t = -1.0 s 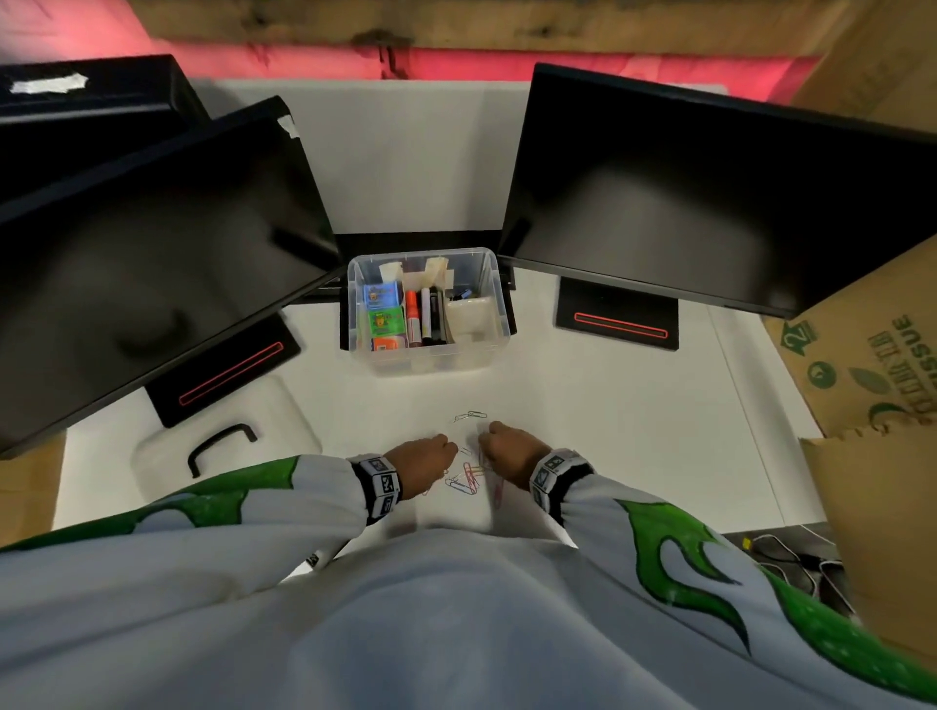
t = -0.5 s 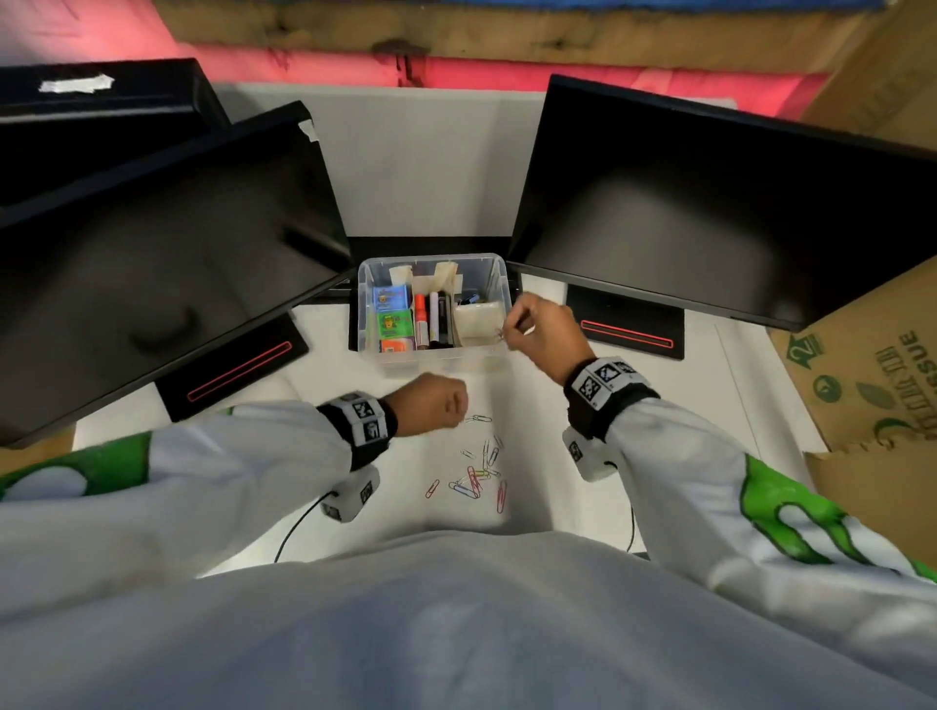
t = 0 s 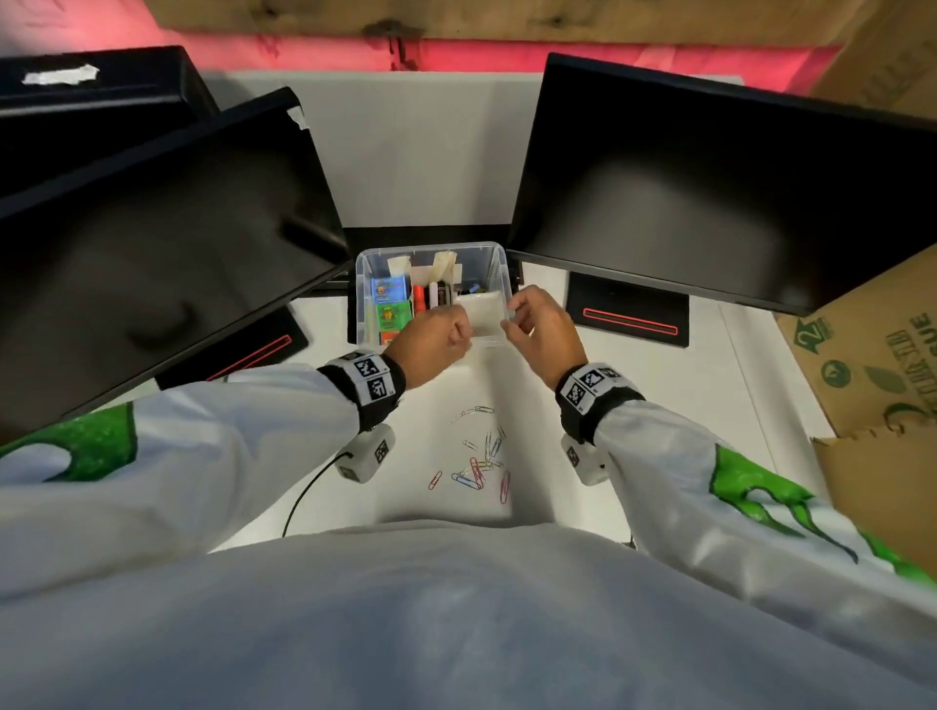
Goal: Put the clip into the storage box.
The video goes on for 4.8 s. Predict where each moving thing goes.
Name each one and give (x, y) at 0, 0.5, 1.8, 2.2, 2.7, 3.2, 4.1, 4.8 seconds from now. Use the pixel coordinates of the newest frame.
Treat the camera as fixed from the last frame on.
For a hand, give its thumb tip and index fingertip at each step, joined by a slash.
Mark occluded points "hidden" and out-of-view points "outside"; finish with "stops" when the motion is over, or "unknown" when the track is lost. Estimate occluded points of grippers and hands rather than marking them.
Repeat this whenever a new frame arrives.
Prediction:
bunch of colored paper clips: (479, 464) (479, 464) (479, 464) (486, 323) hidden hidden hidden hidden
left hand: (467, 341)/(465, 341) (422, 491)/(425, 488) (445, 440)/(441, 442) (475, 331)/(468, 335) (474, 357)/(471, 354) (447, 463)/(437, 448) (449, 442)/(451, 443) (430, 449)/(430, 450)
right hand: (505, 325)/(511, 314) (497, 485)/(485, 474) (498, 428)/(493, 429) (502, 315)/(502, 319) (494, 333)/(503, 337) (471, 460)/(485, 419) (494, 437)/(481, 408) (475, 433)/(466, 425)

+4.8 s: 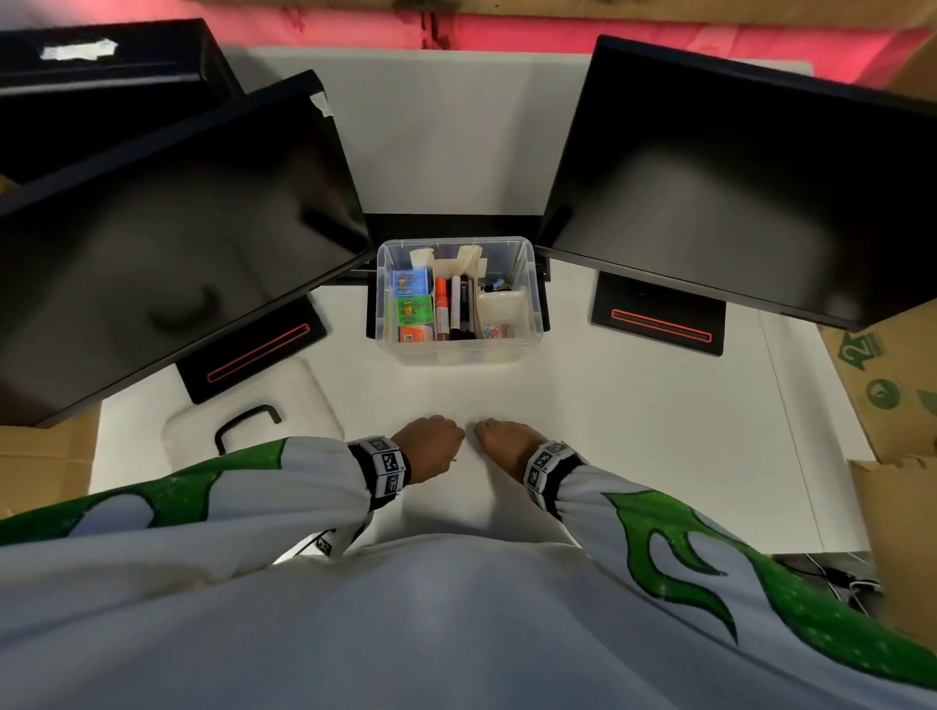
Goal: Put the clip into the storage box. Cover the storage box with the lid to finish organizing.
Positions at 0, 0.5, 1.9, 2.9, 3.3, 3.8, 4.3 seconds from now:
clear plastic lid with black handle: (252, 422) (252, 422) (252, 422) (327, 360) (433, 308) (453, 325) (453, 324)
clear storage box with stationery: (458, 300) (458, 300) (445, 352) (440, 404) stops
left hand: (445, 450)/(445, 450) (474, 372)/(472, 370) (333, 446)/(330, 429) (385, 421)/(372, 392) (393, 322)/(379, 300) (388, 340)/(379, 303) (394, 331)/(362, 318)
right hand: (492, 435)/(483, 426) (491, 394)/(491, 403) (490, 397)/(484, 386) (354, 332)/(352, 378) (486, 318)/(480, 312) (534, 352)/(538, 335) (508, 337)/(532, 340)

